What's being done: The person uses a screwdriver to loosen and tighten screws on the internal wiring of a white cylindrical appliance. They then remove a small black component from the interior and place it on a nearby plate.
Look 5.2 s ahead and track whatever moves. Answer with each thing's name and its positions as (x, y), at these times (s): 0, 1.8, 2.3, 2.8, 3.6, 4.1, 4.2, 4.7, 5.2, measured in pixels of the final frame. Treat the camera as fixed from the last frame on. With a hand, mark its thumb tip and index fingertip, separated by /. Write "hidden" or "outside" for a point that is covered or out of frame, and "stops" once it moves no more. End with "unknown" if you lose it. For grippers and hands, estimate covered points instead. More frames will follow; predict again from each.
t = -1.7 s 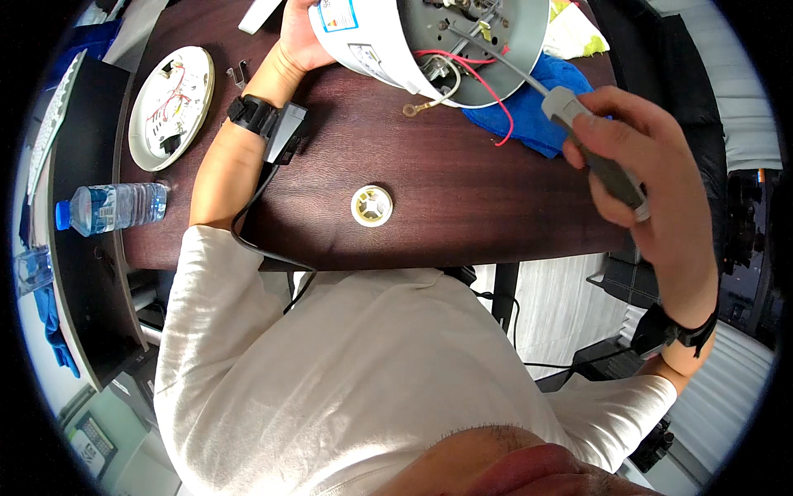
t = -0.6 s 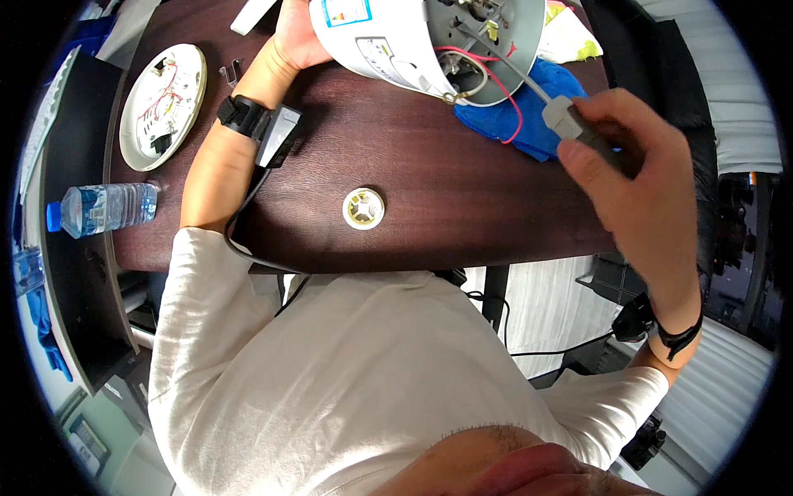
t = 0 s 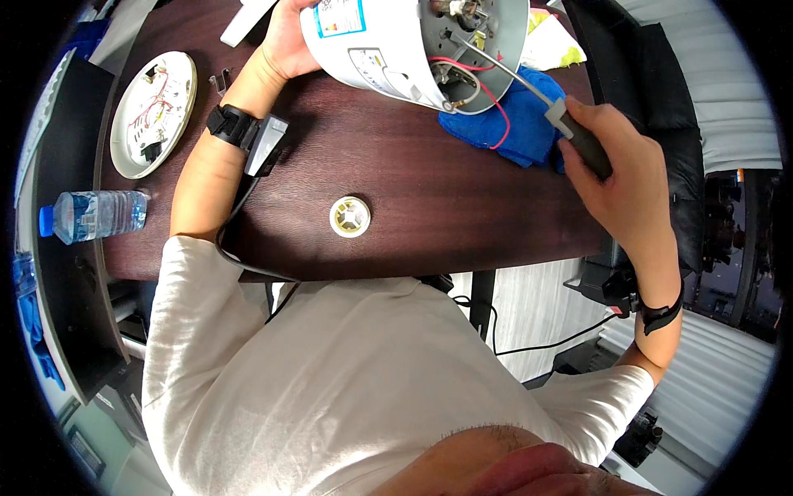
gray-handled screwdriver: (554, 110) (566, 113) (567, 111) (569, 109) (564, 106) (552, 90) (555, 83) (531, 78) (513, 94)
right hand: (569, 143)/(569, 107) (579, 137)/(581, 118) (581, 135)/(580, 119) (586, 125)/(577, 113) (584, 116)/(566, 105) (572, 102)/(560, 85) (571, 99)/(566, 76) (537, 97)/(541, 68) (511, 110)/(518, 95)

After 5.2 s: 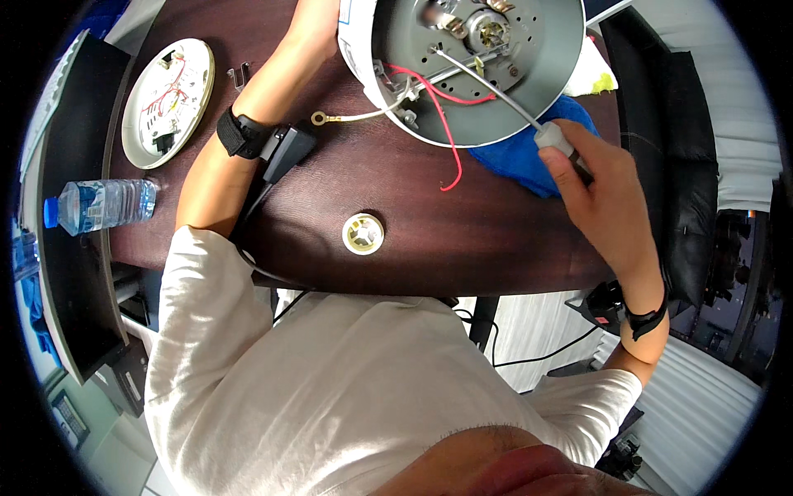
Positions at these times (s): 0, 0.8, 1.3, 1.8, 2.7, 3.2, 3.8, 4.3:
gray-handled screwdriver: (546, 134) (558, 147) (569, 120) (572, 116) (544, 147) (569, 138) (576, 122) (587, 110)
right hand: (542, 153)/(551, 134) (551, 168)/(564, 149) (568, 145)/(581, 115) (573, 141)/(586, 111) (543, 162)/(537, 170) (569, 159)/(583, 137) (579, 148)/(591, 115) (588, 133)/(600, 100)

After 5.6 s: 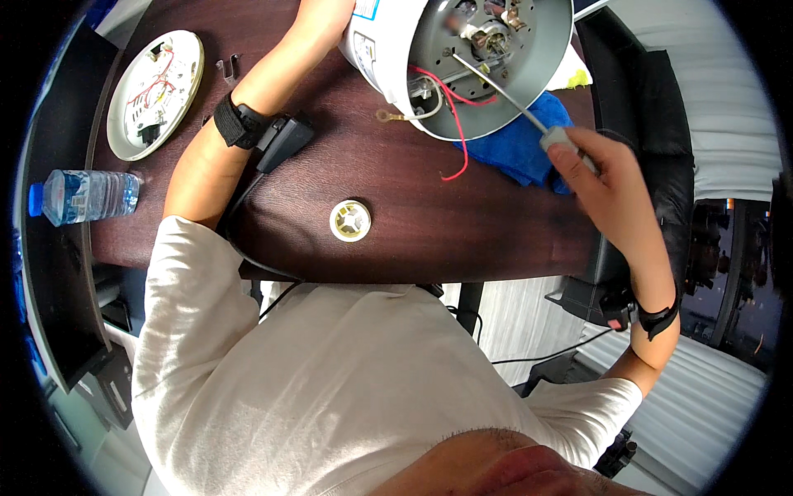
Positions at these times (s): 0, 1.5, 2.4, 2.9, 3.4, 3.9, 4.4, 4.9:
gray-handled screwdriver: (551, 138) (561, 136) (556, 149) (529, 170) (553, 153) (567, 142) (569, 141) (571, 136)
right hand: (551, 151)/(553, 141) (558, 154)/(573, 128) (548, 167)/(554, 159) (538, 177)/(518, 191) (546, 171)/(566, 147) (567, 161)/(582, 135) (569, 160)/(582, 131) (573, 153)/(585, 123)

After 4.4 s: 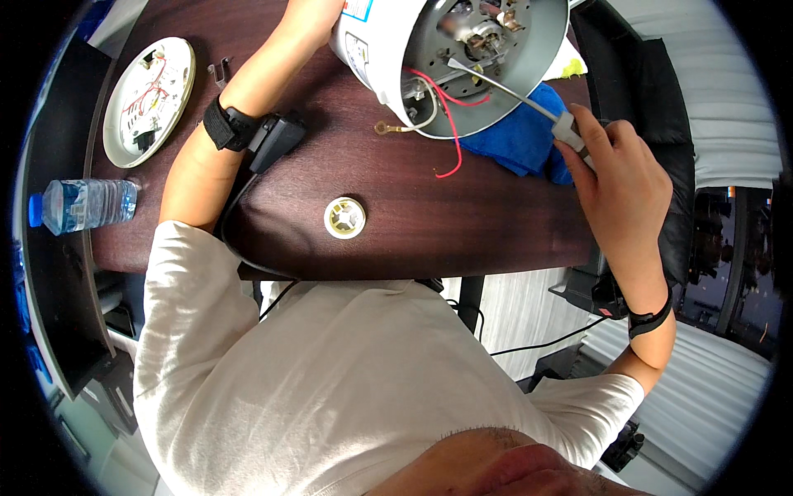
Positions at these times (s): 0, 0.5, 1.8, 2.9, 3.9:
right hand: (564, 145)/(576, 114) (568, 138)/(578, 106) (547, 150)/(550, 140) (567, 144)/(584, 113) (566, 101)/(544, 93)

